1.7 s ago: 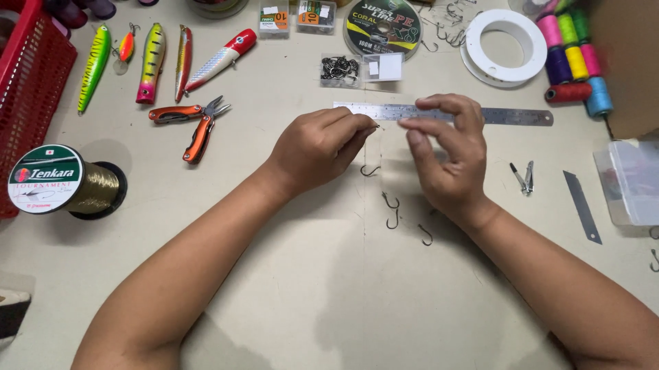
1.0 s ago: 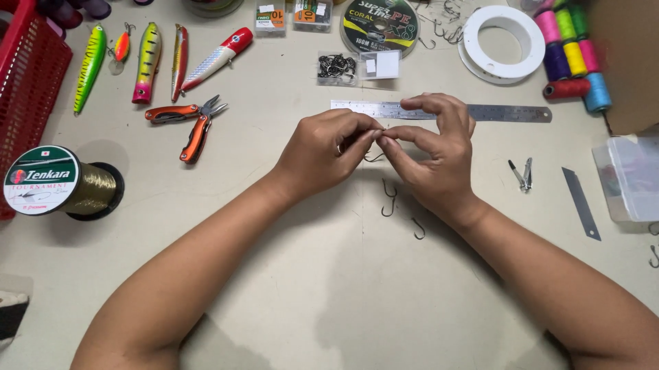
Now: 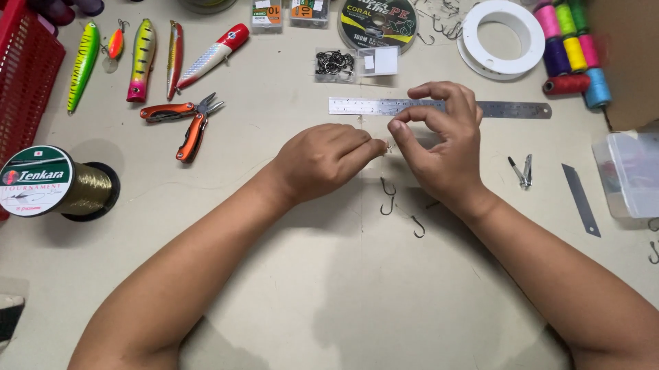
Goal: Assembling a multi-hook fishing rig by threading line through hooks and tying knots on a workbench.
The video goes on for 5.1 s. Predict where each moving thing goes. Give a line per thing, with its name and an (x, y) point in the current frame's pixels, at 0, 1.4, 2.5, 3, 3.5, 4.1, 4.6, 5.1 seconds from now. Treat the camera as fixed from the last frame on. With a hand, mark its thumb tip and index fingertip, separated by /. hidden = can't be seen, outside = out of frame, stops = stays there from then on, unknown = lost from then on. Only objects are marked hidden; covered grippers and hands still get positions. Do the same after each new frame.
small dark fishing hook: (386, 147) (374, 127) (390, 140) (391, 143) (381, 133) (370, 117) (378, 128) (382, 136)
left hand: (376, 149)/(378, 146) (364, 128)/(370, 126) (379, 140)/(383, 138) (379, 141)/(380, 142) (370, 132)/(375, 131) (362, 122)/(368, 119) (373, 133)/(377, 129) (370, 134)/(372, 135)
right hand: (393, 121)/(400, 125) (379, 139)/(382, 140) (401, 124)/(401, 123) (397, 127)/(394, 126) (380, 139)/(376, 140) (378, 133)/(375, 122) (378, 134)/(382, 136) (393, 123)/(398, 127)

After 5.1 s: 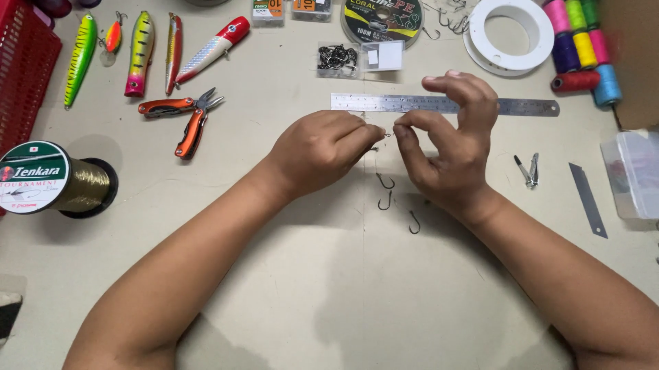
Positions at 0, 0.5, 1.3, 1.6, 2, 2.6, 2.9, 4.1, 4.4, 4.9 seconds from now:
small dark fishing hook: (386, 135) (391, 139) (382, 121) (380, 122) (384, 132) (390, 136) (372, 111) (388, 139) (388, 137) (375, 116)
left hand: (374, 132)/(376, 134) (381, 138)/(382, 139) (373, 125)/(381, 120) (367, 125)/(374, 123) (367, 127)/(372, 134) (379, 137)/(384, 135) (364, 117)/(369, 112) (379, 139)/(380, 138) (377, 136)/(383, 135) (366, 119)/(373, 114)
right hand: (399, 121)/(403, 125) (393, 124)/(392, 128) (381, 131)/(386, 125) (382, 130)/(386, 133) (397, 115)/(401, 116) (392, 128)/(391, 128) (385, 125)/(383, 120) (394, 117)/(396, 118) (389, 128)/(390, 126) (382, 131)/(382, 121)

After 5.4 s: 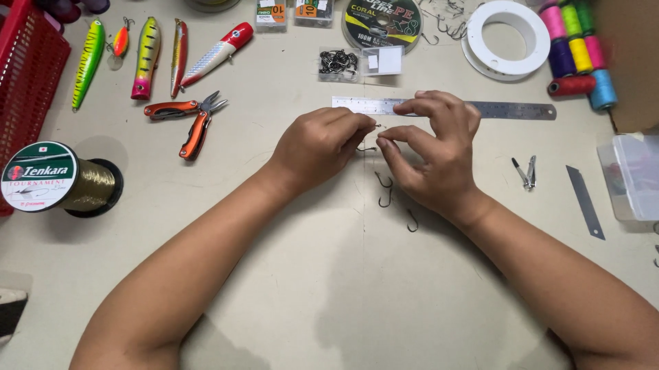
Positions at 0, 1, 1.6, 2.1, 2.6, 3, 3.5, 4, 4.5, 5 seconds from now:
left hand: (362, 127)/(370, 125) (368, 128)/(373, 123) (366, 126)/(372, 122) (373, 137)/(377, 137) (373, 133)/(380, 130) (363, 120)/(368, 115) (368, 127)/(376, 123) (369, 133)/(376, 130) stops
right hand: (379, 136)/(383, 139) (401, 117)/(394, 110) (380, 134)/(383, 134) (395, 122)/(391, 125) (387, 132)/(383, 131) (376, 135)/(378, 123) (378, 135)/(382, 137) (389, 126)/(386, 124) (388, 133)/(384, 133) (382, 133)/(381, 127)

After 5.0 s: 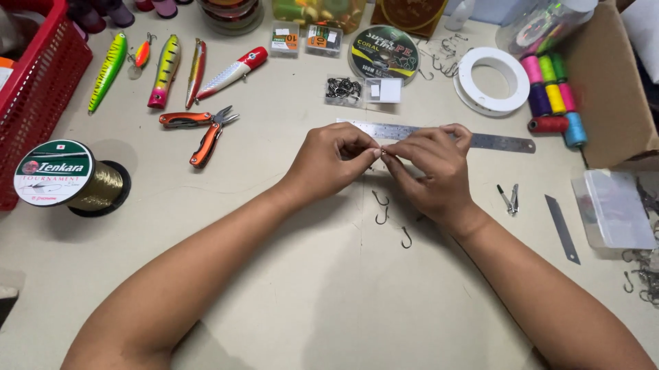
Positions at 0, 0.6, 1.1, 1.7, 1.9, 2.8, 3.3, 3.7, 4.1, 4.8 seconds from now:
fishing line rig with tied hooks: (382, 203) (383, 202) (384, 198) (385, 192) stops
left hand: (373, 153)/(376, 148) (379, 154)/(384, 151) (381, 150)/(386, 144) (375, 145)/(395, 133) (375, 142)/(392, 131) (376, 143)/(394, 124) (374, 144)/(392, 129) stops
right hand: (385, 153)/(385, 148) (388, 148)/(389, 147) (396, 146)/(393, 145) (391, 150)/(386, 149) (395, 147)/(390, 145) (389, 143)/(386, 142) stops

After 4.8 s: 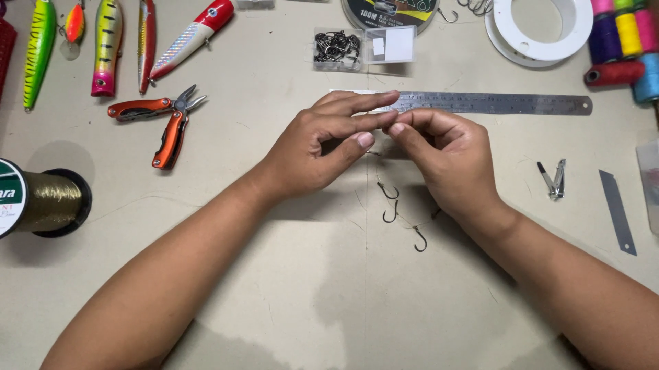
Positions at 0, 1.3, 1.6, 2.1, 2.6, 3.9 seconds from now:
small dark fishing hook: (385, 129) (384, 130) (385, 131) (386, 130) (389, 128) (379, 146)
fishing line rig with tied hooks: (390, 198) (390, 199) (390, 198) (391, 198) (391, 199) (387, 213)
left hand: (371, 137)/(398, 118) (370, 136)/(396, 120) (370, 135)/(396, 120) (372, 137)/(398, 121) (368, 135)/(394, 124) (369, 150)/(372, 146)
right hand: (395, 126)/(391, 126) (394, 129)/(392, 127) (394, 128)/(390, 129) (397, 127)/(388, 126) (399, 126)/(396, 126) (392, 143)/(385, 137)

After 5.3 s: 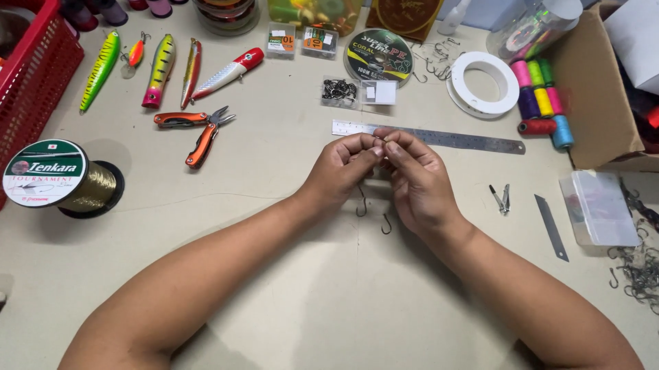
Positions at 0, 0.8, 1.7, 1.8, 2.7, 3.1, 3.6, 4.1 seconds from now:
small dark fishing hook: (381, 147) (380, 139) (377, 145) (377, 143) (353, 161) (350, 160) (351, 153) (353, 162)
left hand: (384, 150)/(390, 153) (383, 155)/(387, 156) (375, 146)/(377, 142) (372, 142)/(374, 141) (348, 162)/(355, 150) (346, 164)/(352, 153) (343, 154)/(349, 148) (309, 146)/(311, 110)
right hand: (391, 144)/(388, 141) (394, 142)/(390, 141) (386, 147)/(379, 144) (381, 148)/(374, 147) (368, 164)/(379, 178) (368, 164)/(379, 179) (367, 151)/(365, 155) (362, 167)/(360, 172)

